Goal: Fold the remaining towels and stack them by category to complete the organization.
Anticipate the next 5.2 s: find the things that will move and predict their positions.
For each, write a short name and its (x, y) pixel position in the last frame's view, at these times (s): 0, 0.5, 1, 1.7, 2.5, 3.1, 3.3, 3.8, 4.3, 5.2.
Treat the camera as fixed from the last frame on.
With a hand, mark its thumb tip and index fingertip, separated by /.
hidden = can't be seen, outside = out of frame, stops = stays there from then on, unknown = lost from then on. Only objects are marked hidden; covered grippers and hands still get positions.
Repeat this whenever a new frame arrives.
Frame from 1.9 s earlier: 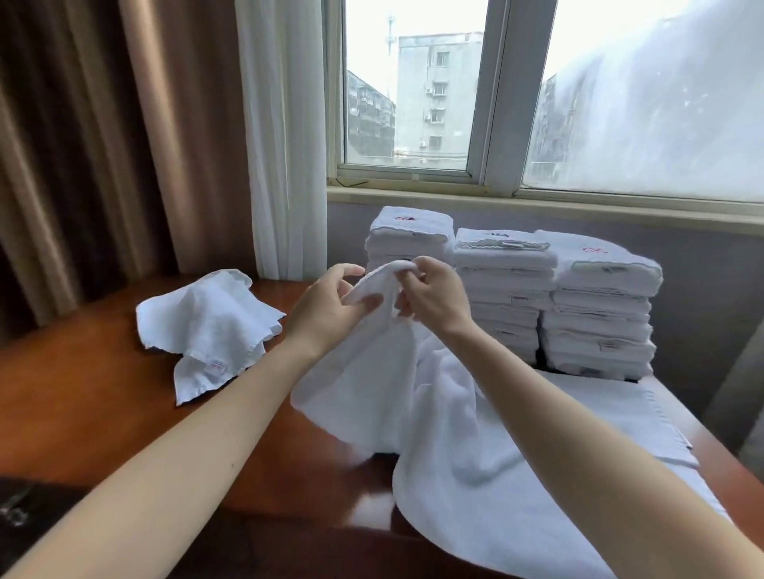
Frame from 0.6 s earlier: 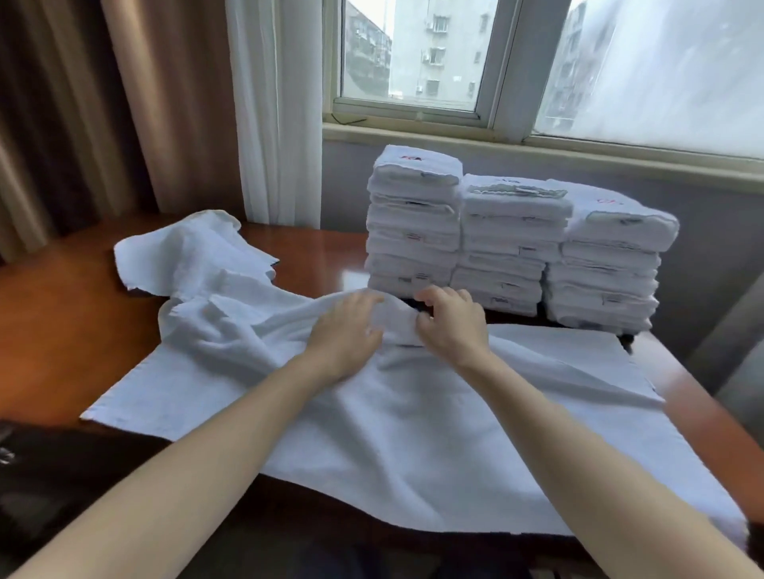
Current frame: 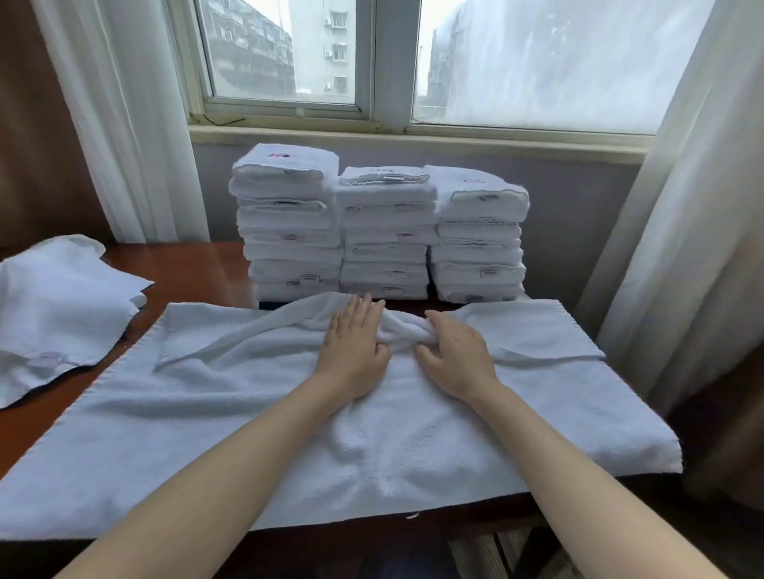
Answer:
white towel with blue flower logo: (382, 412) (386, 407) (367, 390) (361, 415) (367, 381) (347, 378) (351, 386) (352, 389) (325, 372) (361, 376)
left hand: (380, 340)/(379, 295) (370, 316)/(368, 295) (327, 295)/(324, 281) (311, 352)/(310, 344) (186, 326)/(201, 308) (142, 379)/(141, 365) (131, 363)/(120, 383) (151, 342)/(126, 353) (88, 231)/(102, 238) (176, 326)/(188, 307)
right hand: (420, 344)/(428, 310) (405, 311)/(416, 302) (421, 292)/(409, 281) (391, 357)/(381, 354) (268, 318)/(259, 306) (214, 341)/(198, 326) (197, 356)/(187, 346) (202, 374)/(178, 358) (203, 328)/(180, 258) (253, 327)/(238, 319)

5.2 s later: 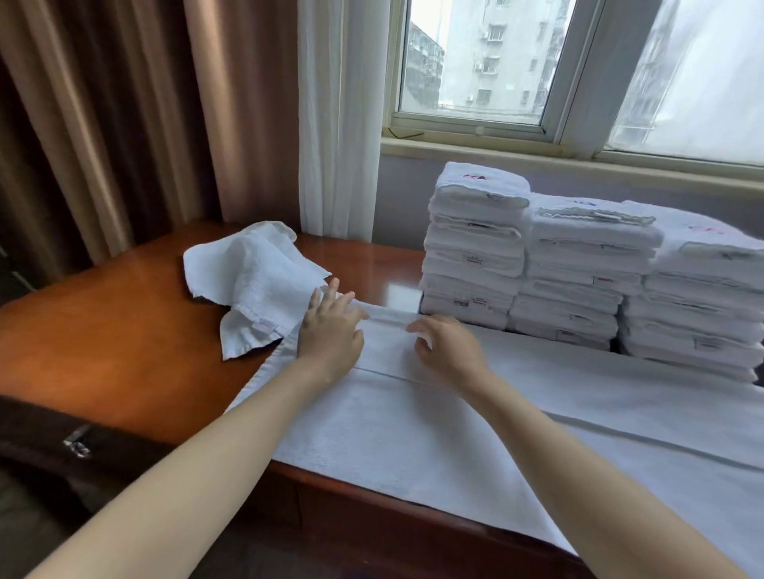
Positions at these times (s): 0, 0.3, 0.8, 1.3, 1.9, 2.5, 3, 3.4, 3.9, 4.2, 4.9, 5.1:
white towel with blue flower logo: (525, 424) (526, 426) (525, 456) (528, 455) (505, 436) (523, 455) (537, 477) (555, 481) (540, 415) (511, 395) (518, 425) (512, 425)
left hand: (358, 323)/(367, 307) (384, 341)/(386, 320) (379, 366)/(379, 338) (396, 366)/(386, 337) (382, 350)/(370, 320) (356, 438)/(362, 397) (311, 523)/(326, 481) (298, 441)/(305, 432) (327, 308)/(330, 313) (349, 335)/(374, 319) (366, 377)/(374, 346) (427, 388)/(441, 351)
right hand: (423, 341)/(408, 329) (420, 354)/(417, 332) (418, 379)/(413, 352) (430, 375)/(429, 349) (409, 358)/(411, 333) (385, 436)/(378, 393) (374, 476)/(353, 444) (402, 494)/(380, 439) (471, 334)/(453, 335) (446, 346)/(437, 343) (443, 382)/(434, 369) (493, 393)/(487, 369)

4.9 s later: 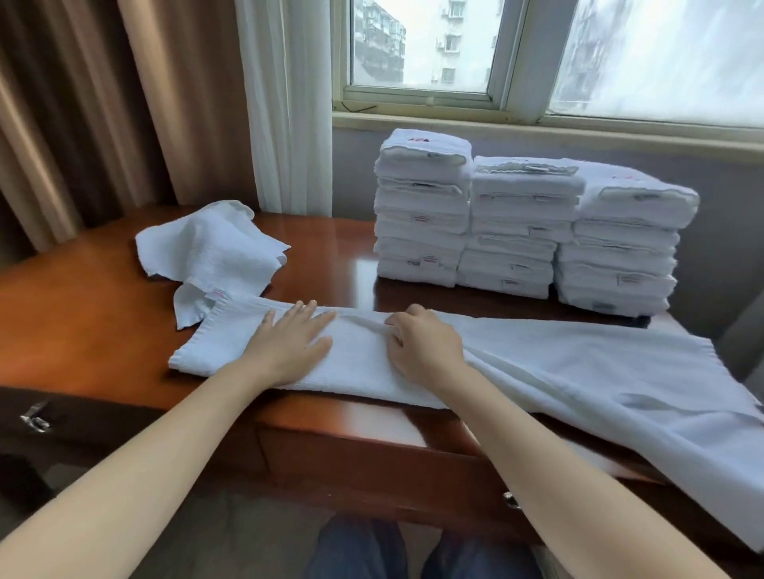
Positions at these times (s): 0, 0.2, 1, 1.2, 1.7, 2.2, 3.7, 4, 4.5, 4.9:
white towel with blue flower logo: (466, 364) (458, 362) (449, 371) (457, 366) (449, 354) (443, 356) (458, 357) (452, 359) (448, 357) (456, 358)
left hand: (324, 334)/(331, 306) (380, 336)/(392, 304) (654, 399)/(643, 387) (665, 351)/(642, 350) (616, 337)/(584, 346) (621, 341)/(598, 341) (419, 330)/(418, 304) (341, 324)/(332, 299) (267, 322)/(257, 303) (248, 325)/(210, 325)
right hand: (396, 330)/(388, 322) (438, 334)/(435, 316) (672, 452)/(664, 401) (759, 435)/(743, 379) (755, 382)/(747, 367) outside/(745, 373) (444, 331)/(455, 304) (366, 331)/(371, 303) (321, 333)/(325, 307) (321, 333)/(325, 307)

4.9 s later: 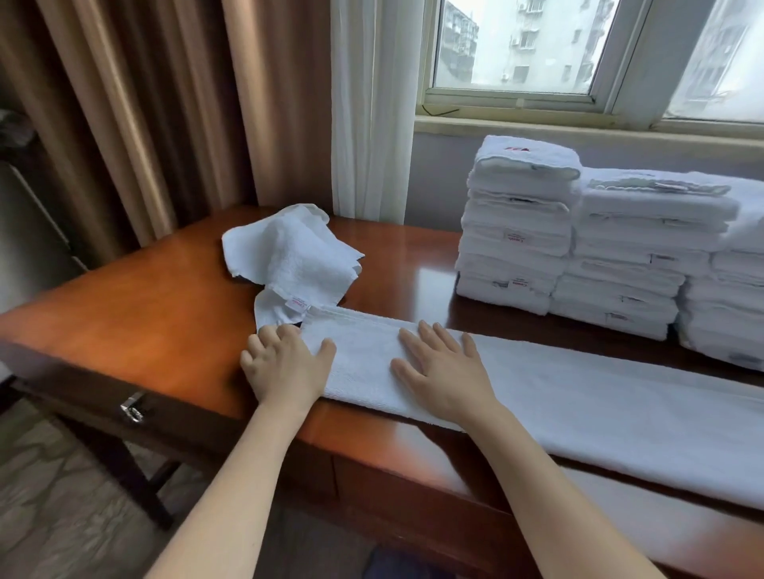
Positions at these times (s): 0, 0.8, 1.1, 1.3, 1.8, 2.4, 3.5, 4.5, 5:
white towel with blue flower logo: (549, 404) (655, 432) (692, 436) (675, 431) (670, 430) (545, 395) (507, 385) (520, 375) (442, 366)
left hand: (322, 339)/(286, 334) (560, 289)/(520, 259) (615, 332)/(613, 339) (584, 339)/(589, 335) (561, 374)/(552, 340) (453, 345)/(450, 315) (678, 416)/(664, 372) (566, 227)/(592, 269) (414, 239)/(432, 272)
right hand: (398, 357)/(400, 327) (558, 299)/(519, 300) (619, 330)/(581, 338) (616, 385)/(643, 341) (610, 383)/(602, 340) (477, 364)/(491, 332) (724, 408)/(732, 382) (548, 261)/(578, 214) (419, 270)/(433, 237)

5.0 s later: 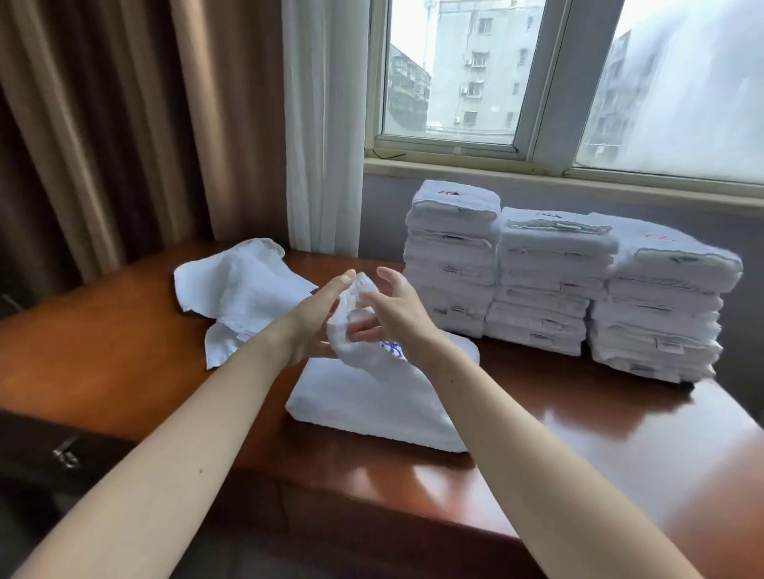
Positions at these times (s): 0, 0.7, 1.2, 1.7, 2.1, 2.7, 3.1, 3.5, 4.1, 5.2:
white towel with blue flower logo: (384, 388) (383, 389) (385, 388) (383, 386) (373, 382) (372, 382) (365, 383) (370, 385) (368, 388) (457, 434)
left hand: (355, 272)/(373, 301) (321, 351)/(321, 324) (325, 329)/(303, 343) (327, 325)/(320, 330) (321, 320)/(310, 339) (325, 318)/(309, 326) (293, 352)/(292, 348) (340, 334)/(352, 314) (360, 359)/(352, 334) (427, 414)/(395, 419)
right hand: (361, 300)/(375, 270) (395, 362)/(401, 372) (361, 374)/(394, 370) (384, 348)/(391, 368) (384, 359)/(396, 364) (383, 339)/(391, 364) (363, 363)/(378, 350) (386, 359)/(382, 342) (396, 366)/(397, 350) (493, 408)/(508, 367)

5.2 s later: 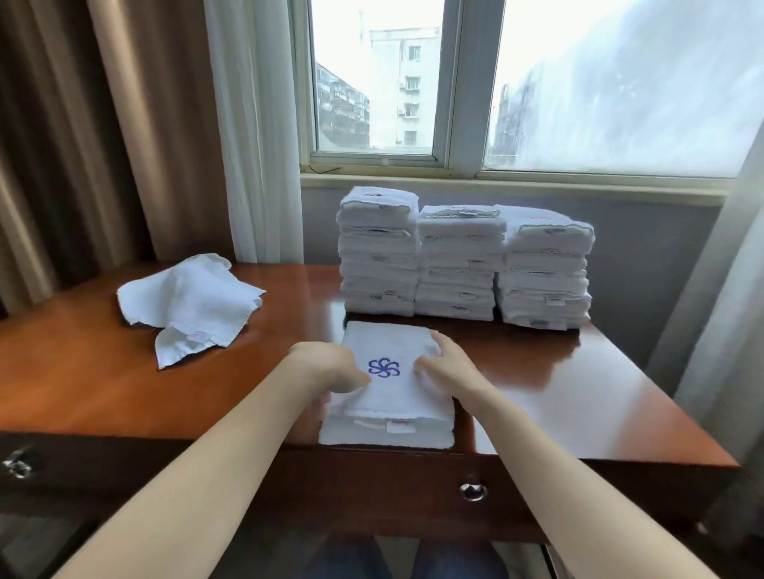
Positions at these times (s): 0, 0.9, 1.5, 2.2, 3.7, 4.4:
white towel with blue flower logo: (388, 382) (404, 384) (447, 226) (468, 150) (448, 187) hidden
left hand: (363, 371)/(339, 383) (355, 376)/(370, 352) (393, 250)/(412, 186) (430, 161)/(441, 128) (250, 258)/(260, 255) (199, 344)/(205, 330)
right hand: (419, 362)/(431, 330) (449, 382)/(430, 333) (500, 256)/(493, 187) (505, 157)/(500, 125) (300, 249)/(282, 245) (222, 346)/(216, 317)

